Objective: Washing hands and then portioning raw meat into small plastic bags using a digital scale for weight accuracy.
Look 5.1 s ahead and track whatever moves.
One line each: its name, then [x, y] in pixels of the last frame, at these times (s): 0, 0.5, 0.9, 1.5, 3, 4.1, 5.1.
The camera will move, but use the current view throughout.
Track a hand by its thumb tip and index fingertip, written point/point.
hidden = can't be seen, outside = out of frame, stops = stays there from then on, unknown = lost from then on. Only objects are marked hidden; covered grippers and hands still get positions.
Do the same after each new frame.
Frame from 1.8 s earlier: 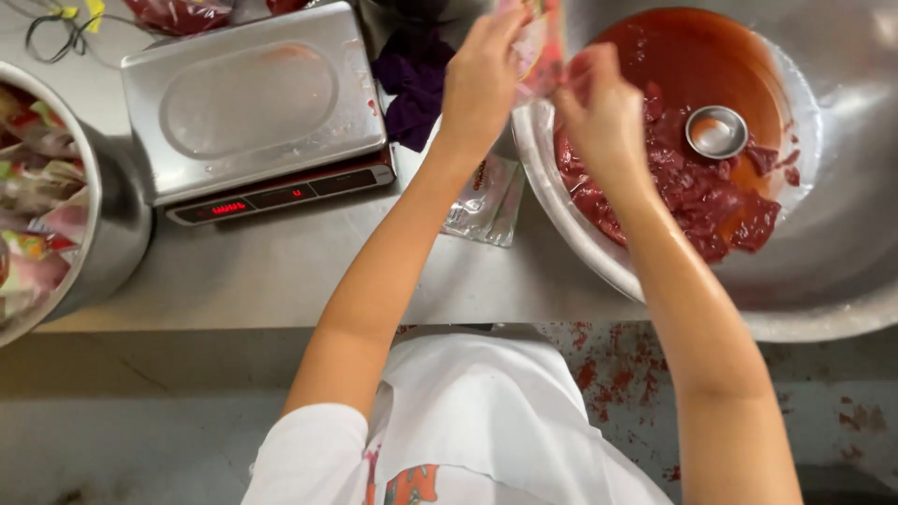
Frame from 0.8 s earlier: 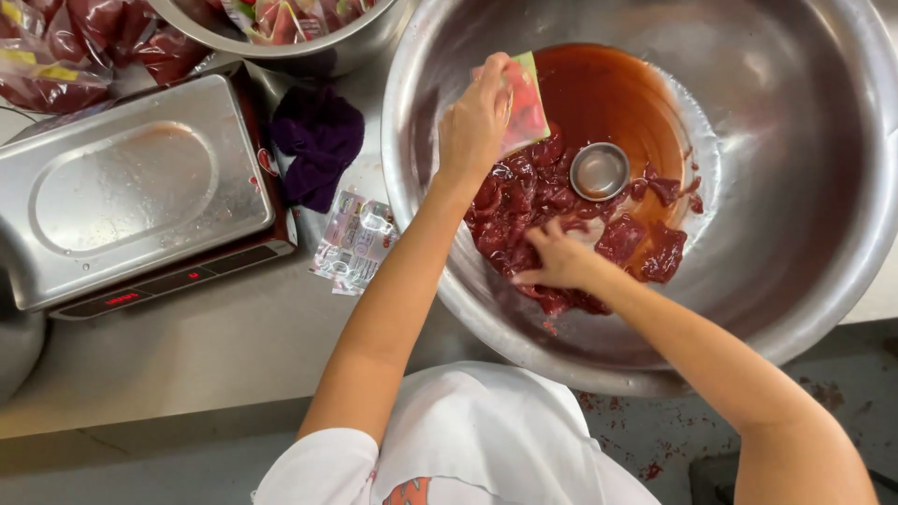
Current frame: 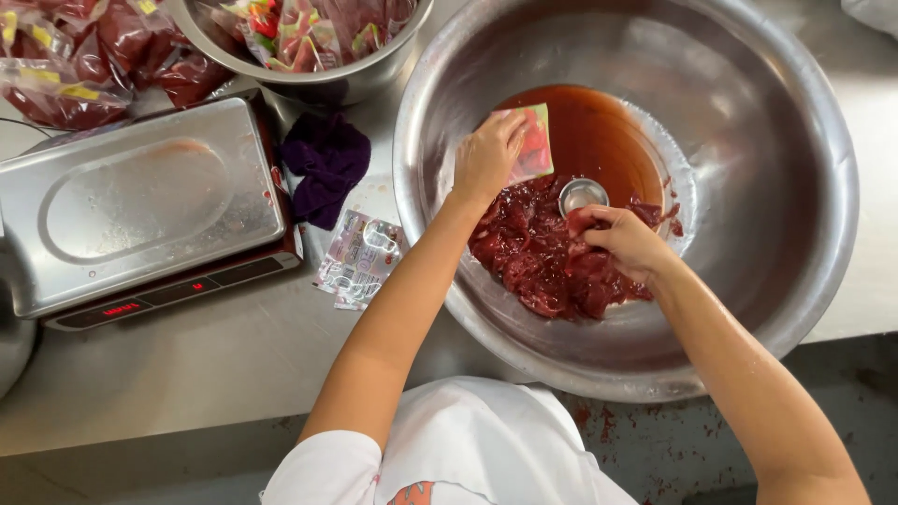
printed plastic bag: [525, 143] [519, 163] [519, 179] [498, 141] [363, 82] [159, 211] [413, 60]
handful of raw meat: [586, 224] [535, 131] hidden hidden hidden hidden hidden
left hand: [531, 124]/[531, 117] [523, 128]/[528, 128] [529, 141]/[534, 147] [478, 106]/[483, 110] [315, 53]/[329, 39] [197, 161]/[149, 118] [389, 12]/[402, 3]
right hand: [580, 245]/[569, 229] [534, 156]/[523, 139] [502, 172]/[494, 170] [481, 213]/[471, 213] [541, 116]/[536, 98] [524, 163]/[509, 165] [609, 173]/[606, 171]

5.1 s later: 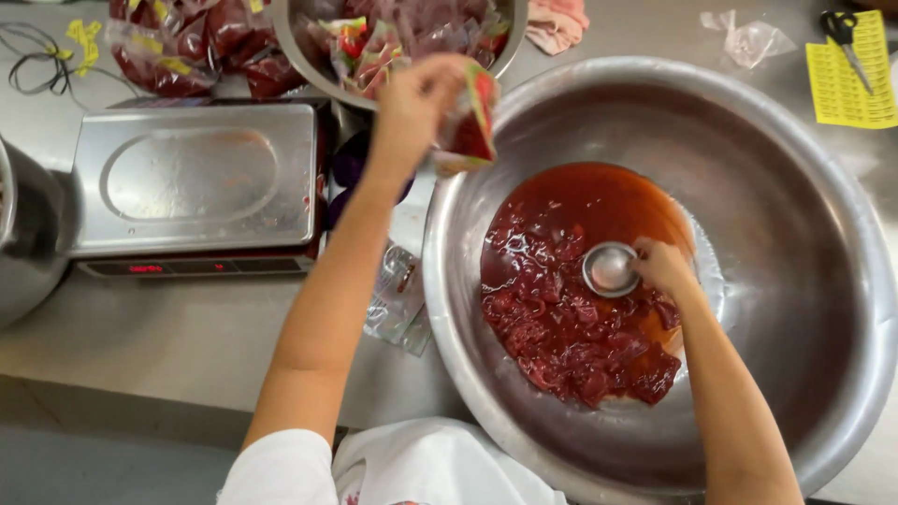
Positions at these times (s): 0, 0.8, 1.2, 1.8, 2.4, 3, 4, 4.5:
printed plastic bag: [466, 119] [519, 189] [534, 193] [528, 188] [529, 192] [561, 190] [186, 144] [202, 156]
small round metal cup: [610, 269] [560, 161] [584, 139] [599, 179] [566, 147] [589, 208] stops
left hand: [455, 73]/[470, 67] [517, 155]/[521, 160] [530, 155]/[533, 164] [525, 150]/[527, 162] [525, 154]/[526, 165] [562, 151]/[563, 158] [161, 121]/[176, 129] [172, 128]/[160, 135]
right hand: [634, 259]/[633, 256] [580, 172]/[579, 164] [613, 146]/[613, 137] [617, 180]/[625, 168] [598, 154]/[604, 147] [585, 207]/[589, 211] [208, 161]/[181, 115] [200, 177]/[185, 108]

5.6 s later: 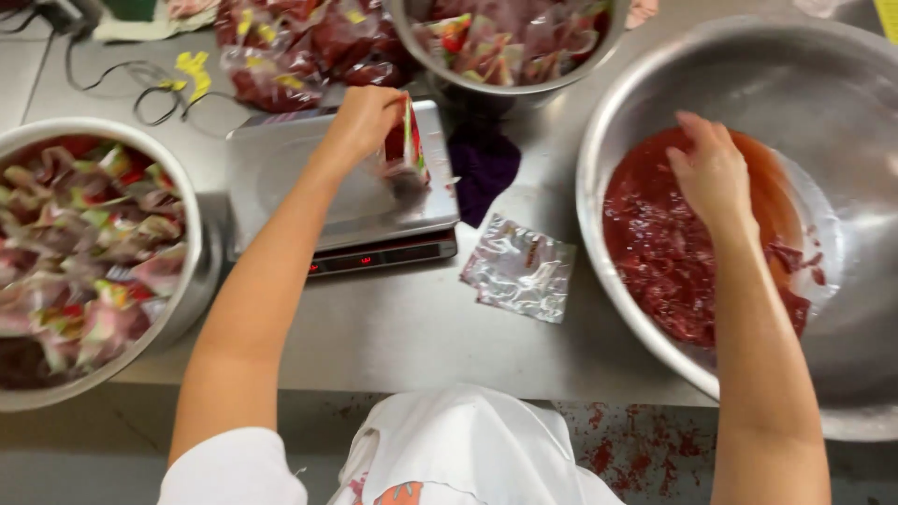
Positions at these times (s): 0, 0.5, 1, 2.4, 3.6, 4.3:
printed plastic bag: [404, 147] [662, 105] [662, 151] [363, 151] [339, 165] outside
small round metal cup: hidden [699, 165] [720, 112] [724, 215] stops
left hand: [397, 104]/[406, 114] [657, 62]/[666, 54] [656, 119]/[650, 127] [344, 124]/[354, 118] [326, 111]/[332, 133] outside
right hand: [675, 157]/[679, 124] [728, 174]/[728, 170] [748, 123]/[753, 119] [399, 153]/[395, 148] [345, 197]/[365, 116] outside

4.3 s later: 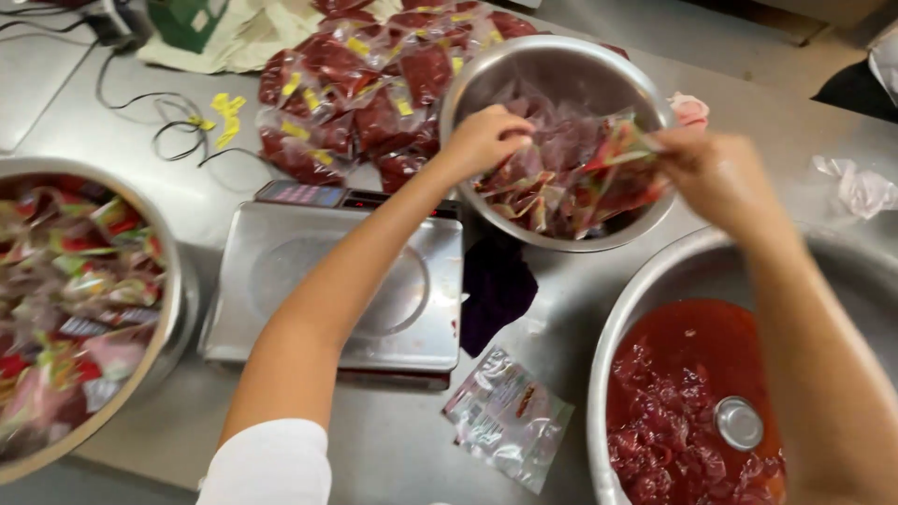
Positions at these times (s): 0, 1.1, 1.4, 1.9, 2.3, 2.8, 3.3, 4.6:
printed plastic bag: [620, 168] [610, 139] [631, 135] hidden hidden hidden hidden [723, 391]
printed plastic bag: [509, 418] [509, 418] [509, 418] [516, 419] [515, 398] [514, 392] [512, 386] hidden
left hand: [527, 141]/[535, 132] [588, 136]/[597, 141] [615, 113]/[634, 113] [544, 394]/[553, 390] [535, 433]/[538, 426] [517, 414]/[520, 416] [507, 404]/[513, 402] [717, 371]/[747, 357]
right hand: [657, 161]/[639, 142] [643, 128]/[617, 120] [687, 124]/[663, 115] [568, 277]/[565, 278] [556, 472]/[554, 452] [546, 423]/[550, 418] [533, 422]/[543, 418] [779, 450]/[761, 426]

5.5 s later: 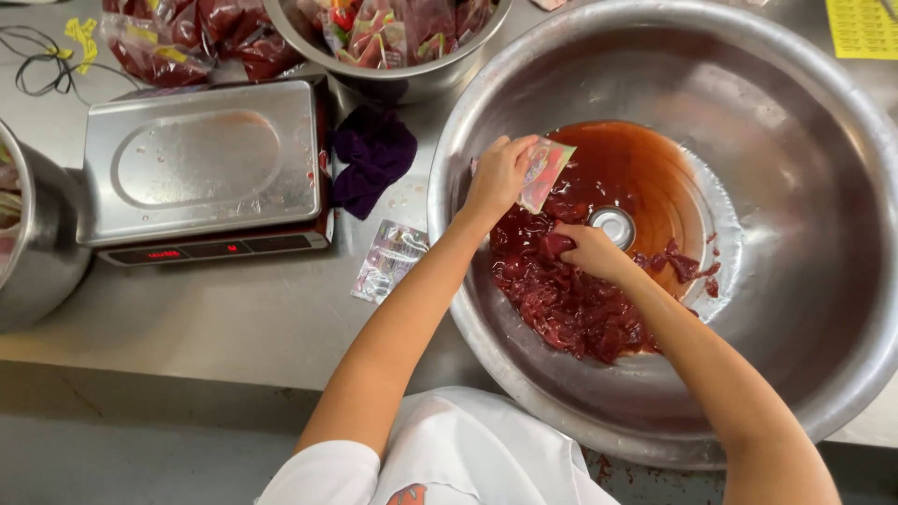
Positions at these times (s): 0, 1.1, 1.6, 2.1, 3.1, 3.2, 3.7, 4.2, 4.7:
printed plastic bag: [543, 171] [546, 188] [534, 151] [535, 171] [531, 179] [529, 170] [277, 87] [215, 173] [233, 166]
handful of raw meat: [557, 244] [555, 180] hidden hidden hidden hidden hidden hidden hidden
piece of raw meat: hidden hidden hidden [539, 236] [534, 164] [529, 164] hidden hidden hidden
left hand: [529, 152]/[538, 140] [544, 162]/[547, 160] [519, 132]/[526, 129] [524, 142]/[530, 141] [531, 148]/[536, 164] [525, 143]/[529, 160] [234, 65]/[253, 84] [284, 104]/[237, 79] [279, 137]/[255, 110]
right hand: [560, 256]/[548, 235] [546, 203]/[538, 172] [558, 197]/[563, 170] [539, 244]/[526, 231] [522, 186]/[523, 161] [535, 171]/[531, 152] [557, 179]/[546, 176] [521, 222]/[514, 199] [534, 228]/[529, 219]

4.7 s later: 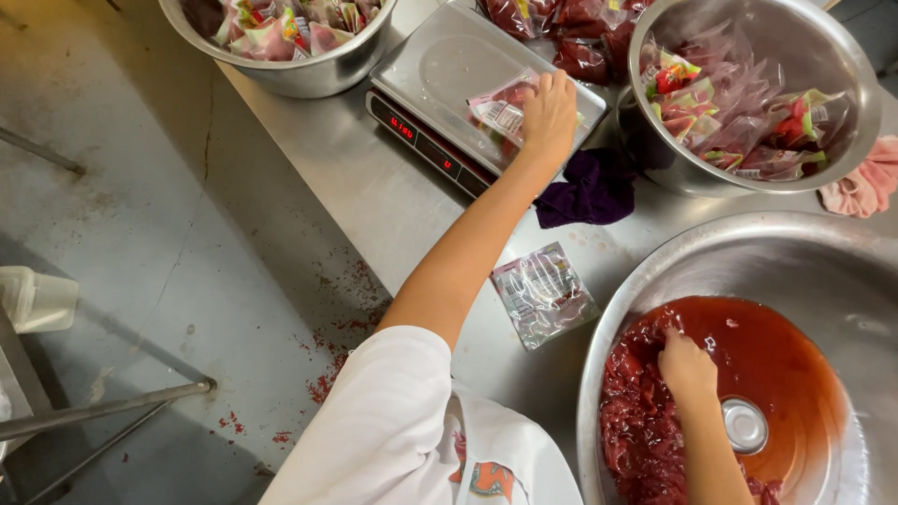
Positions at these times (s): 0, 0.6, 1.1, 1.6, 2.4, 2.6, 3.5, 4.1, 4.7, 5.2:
printed plastic bag: [508, 111] [545, 64] [528, 75] [514, 102] [515, 105] [529, 103] [528, 113] [731, 215] [775, 269] [502, 94]
strip of raw meat: hidden hidden hidden [711, 340] [707, 330] [751, 348] hidden hidden hidden hidden
piece of raw meat: hidden hidden hidden hidden hidden hidden [729, 374] [848, 375] outside hidden
left hand: [558, 119]/[564, 89] [546, 63]/[544, 91] [517, 35]/[530, 34] [578, 136]/[583, 93] [558, 131]/[556, 112] [555, 134]/[571, 113] [530, 111]/[543, 92] [783, 178]/[778, 187] [817, 229]/[781, 244] [534, 76]/[526, 75]
right hand: [672, 352]/[670, 340] [696, 386]/[697, 384] [673, 338]/[662, 316] [731, 342]/[713, 335] [748, 334]/[732, 327] [788, 348]/[774, 340] [732, 386]/[722, 363] [858, 384]/[869, 375] outside [725, 404]/[753, 404]

